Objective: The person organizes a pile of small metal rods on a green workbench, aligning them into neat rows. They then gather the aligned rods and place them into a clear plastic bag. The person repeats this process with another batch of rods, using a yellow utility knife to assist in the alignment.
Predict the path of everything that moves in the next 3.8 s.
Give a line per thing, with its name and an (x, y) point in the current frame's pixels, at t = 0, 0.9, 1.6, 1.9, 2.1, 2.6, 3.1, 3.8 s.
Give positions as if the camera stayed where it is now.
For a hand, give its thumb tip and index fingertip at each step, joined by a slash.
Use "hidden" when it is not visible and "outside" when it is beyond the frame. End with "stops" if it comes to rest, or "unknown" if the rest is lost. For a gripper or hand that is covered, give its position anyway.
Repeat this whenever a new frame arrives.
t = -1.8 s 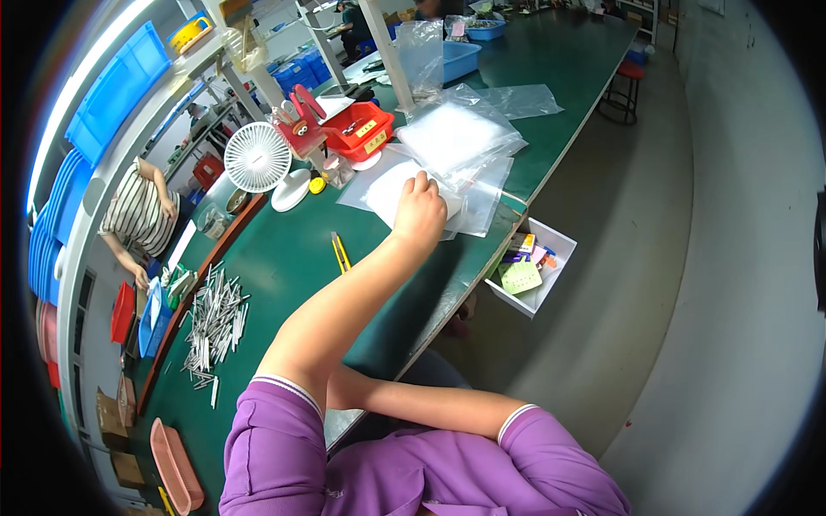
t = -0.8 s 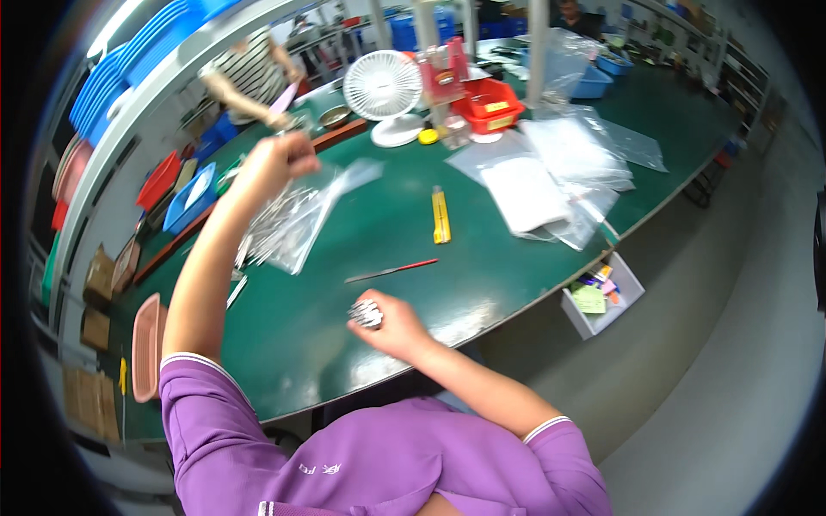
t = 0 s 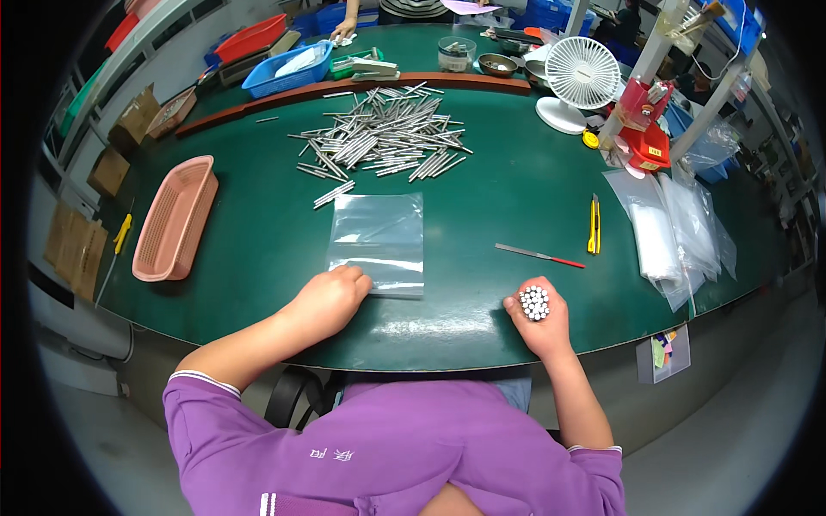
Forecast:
clear plastic zip bag: (377, 245) (397, 261) (391, 262) (381, 273) (411, 269) (393, 256) (432, 281) (434, 315)
bundle of metal rods: (534, 303) (470, 295) (467, 285) (455, 281) (479, 267) (455, 306) (492, 275) (471, 275)
left hand: (360, 302)/(362, 291) (448, 291)/(446, 300) (447, 292)/(440, 296) (439, 298)/(431, 308) (425, 291)/(420, 307) (446, 291)/(434, 284) (411, 264)/(405, 259) (430, 293)/(435, 290)
right hand: (504, 299)/(519, 296) (443, 306)/(460, 289) (450, 293)/(465, 289) (454, 281)/(466, 271) (468, 273)/(478, 262) (467, 304)/(472, 298) (497, 295)/(484, 273) (479, 290)/(469, 266)

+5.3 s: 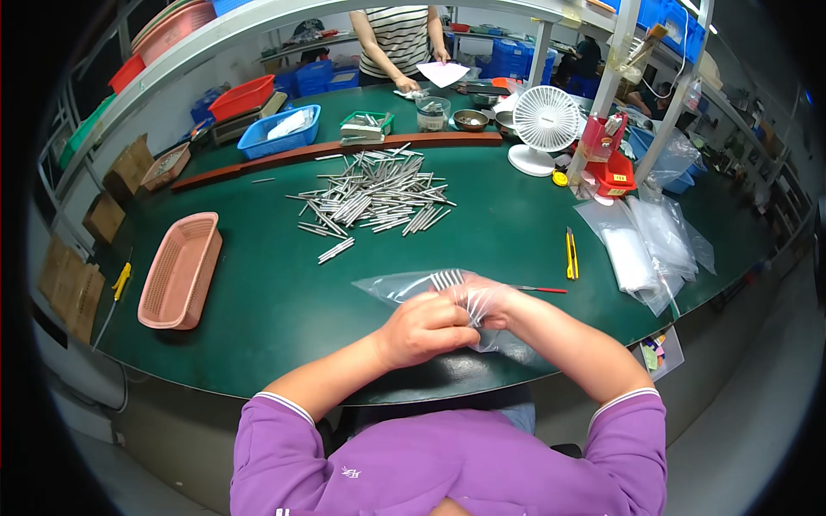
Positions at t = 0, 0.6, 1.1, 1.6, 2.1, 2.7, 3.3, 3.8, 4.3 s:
clear plastic zip bag: (419, 292) (400, 306) (349, 254) (344, 247) stops
bundle of metal rods: (458, 293) (392, 320) (380, 289) (366, 276) stops
clear plastic zip bag: hidden hidden hidden (632, 256) (632, 256) (635, 255) (709, 290) (547, 286) (417, 326)
left hand: (463, 343)/(475, 338) (389, 300)/(375, 296) (293, 240)/(286, 242) (272, 232)/(265, 229) (537, 310)/(547, 302) (624, 320)/(647, 293) (635, 327)/(650, 293) (518, 315)/(516, 321) (432, 357)/(433, 356)
right hand: (429, 313)/(425, 311) (389, 327)/(384, 317) (390, 219)/(390, 218) (638, 276)/(637, 273) (645, 284)/(646, 276) (649, 278)/(649, 278) (764, 289)/(760, 282) (600, 249)/(610, 233) (436, 377)/(426, 340)

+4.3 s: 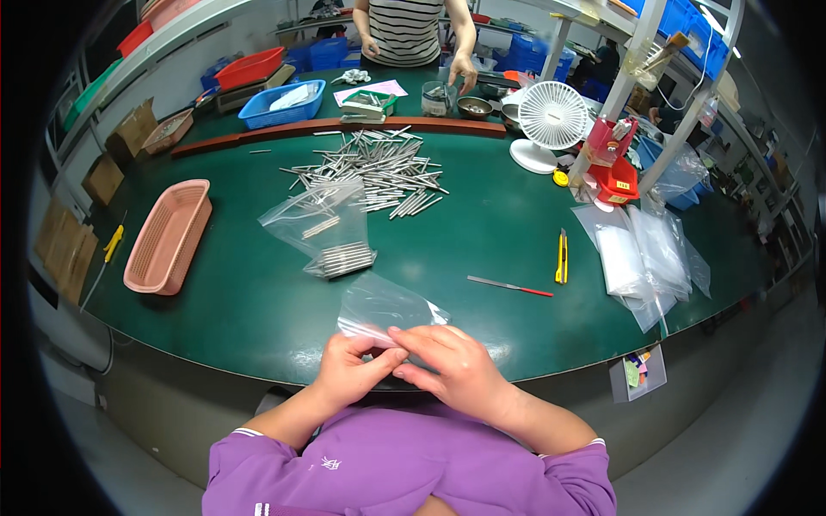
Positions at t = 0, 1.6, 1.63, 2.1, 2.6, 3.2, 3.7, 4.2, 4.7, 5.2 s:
clear plastic zip bag: (320, 228) (320, 228) (320, 228) (320, 228) (320, 228) (320, 228) (320, 228) (289, 209) (293, 215) (327, 276)
bundle of metal rods: (345, 259) (345, 259) (345, 259) (345, 259) (345, 259) (345, 259) (345, 259) (318, 237) (312, 271) (350, 308)
clear plastic zip bag: (387, 316) (368, 301) (368, 303) (377, 299) (372, 287) (392, 303) (346, 317) (357, 314) (345, 286) (325, 286)
dark metal tweezers: hidden (504, 101) (530, 93) hidden hidden hidden hidden hidden hidden hidden
left hand: (401, 350)/(402, 348) (328, 332)/(315, 305) (328, 329)/(313, 301) (330, 316)/(299, 271) (329, 309)/(307, 254) (360, 311)/(358, 279) (294, 339)/(285, 331) (314, 320)/(315, 313) (291, 296)/(293, 290) (310, 297)/(303, 286)
right hand: (401, 371)/(394, 332) (509, 103)/(514, 96) (540, 99)/(547, 92) (622, 107)/(635, 98) (373, 369)/(347, 337) (446, 317)/(426, 306) (403, 276)/(373, 265) (304, 198)/(320, 179) (323, 201)/(338, 185) (361, 279)/(367, 252)

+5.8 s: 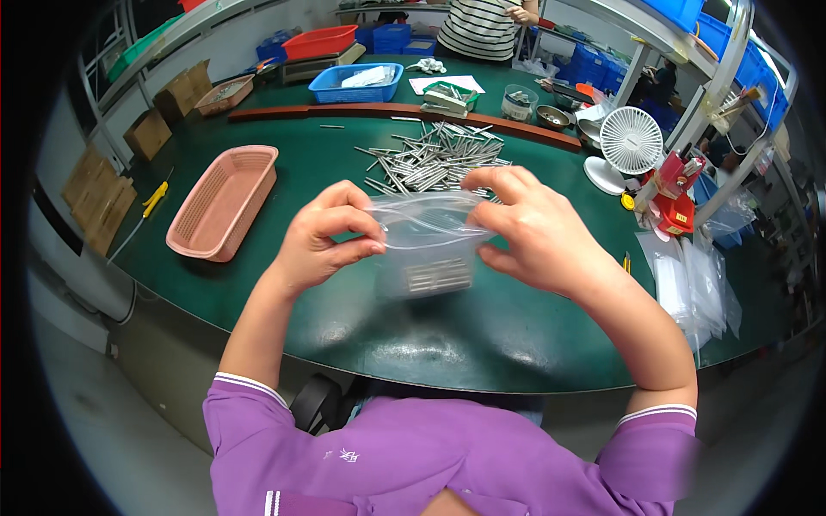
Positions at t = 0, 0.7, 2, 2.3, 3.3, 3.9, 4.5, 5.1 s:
clear plastic zip bag: (430, 244) (437, 259) (436, 263) (441, 265) (355, 206) (286, 202) stops
bundle of metal rods: (438, 276) (438, 295) (432, 291) (440, 294) (371, 241) (337, 241) (307, 241) (307, 241)
clear plastic zip bag: (430, 252) (436, 263) (434, 267) (439, 269) (353, 208) (286, 202) stops
red-handled metal file: (577, 297) (577, 297) (577, 297) (577, 297) (577, 297) (590, 259) (588, 250) (588, 250)
small bunch of metal rods: (402, 215) (402, 215) (402, 215) (402, 215) (402, 215) (402, 215) (434, 222) (441, 235)
left hand: (383, 256)/(379, 244) (380, 256)/(369, 235) (385, 270)/(375, 252) (388, 268)/(391, 252) (304, 204)/(289, 193) (357, 230)/(366, 206) (424, 231)/(430, 219) (432, 276)/(438, 246)
right hand: (488, 245)/(488, 231) (493, 241)/(500, 228) (501, 266)/(506, 249) (489, 266)/(487, 239) (427, 179)/(408, 151) (595, 272)/(597, 263) (494, 232)/(479, 214) (508, 265)/(501, 247)

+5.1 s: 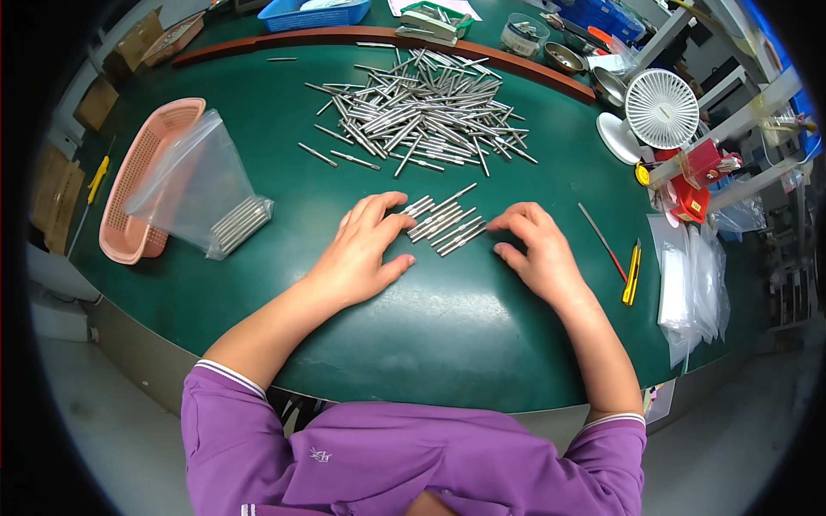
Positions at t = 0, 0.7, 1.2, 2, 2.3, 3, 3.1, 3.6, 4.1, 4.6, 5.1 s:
batch of thin metal rods: (447, 224) (434, 219) (407, 203) (401, 230) (397, 215) (411, 214) (406, 214) (410, 253) (386, 263) (368, 269) (352, 266)
small bunch of metal rods: (416, 208) (391, 196) (404, 195) (394, 191) (389, 187) (374, 185) (374, 185) (374, 185) (374, 185) (374, 185) (334, 180)
left hand: (403, 261)/(411, 222) (420, 279)/(441, 249) (402, 245)/(407, 209) (401, 234)/(406, 212) (401, 234)/(407, 213) (416, 258)/(427, 238) (413, 256)/(423, 239) (393, 229)/(397, 223) (424, 275)/(426, 239) (420, 302)/(433, 262) (430, 304)/(414, 250)
right hand: (502, 252)/(496, 229) (458, 256)/(460, 239) (448, 216)/(456, 202) (476, 248)/(446, 225) (462, 239)/(442, 213) (442, 228)/(470, 208) (439, 226)/(469, 205) (487, 269)/(470, 238) (447, 223)/(443, 199) (447, 230)/(445, 218) (401, 194)/(398, 181)

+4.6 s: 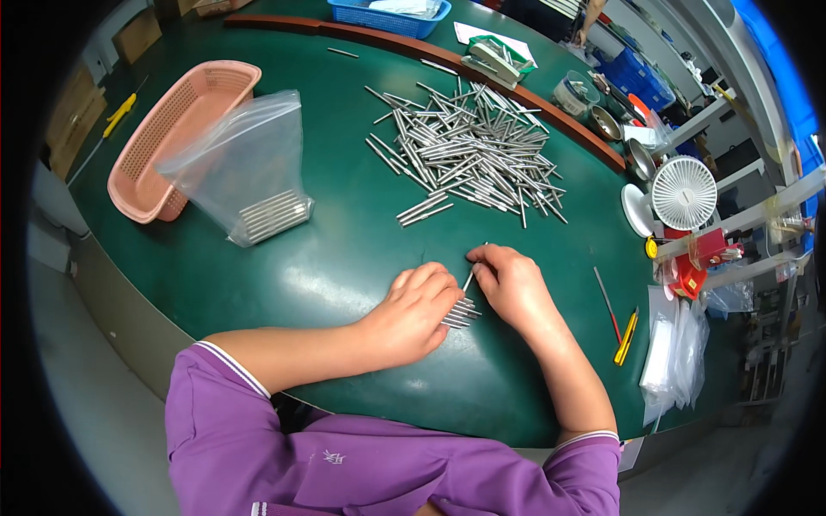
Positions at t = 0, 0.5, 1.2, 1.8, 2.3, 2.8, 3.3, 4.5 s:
left hand: (439, 332)/(462, 298) (448, 336)/(445, 283) (444, 335)/(438, 274) (446, 338)/(456, 281) (445, 342)/(456, 288) (448, 353)/(453, 285) (448, 356)/(457, 287) (453, 360)/(462, 288)
right hand: (479, 270)/(479, 258) (443, 225)/(443, 213) (437, 224)/(429, 200) (490, 221)/(493, 206) (478, 271)/(476, 257) (485, 231)/(489, 215) (503, 222)/(511, 211) (571, 258)/(581, 234)

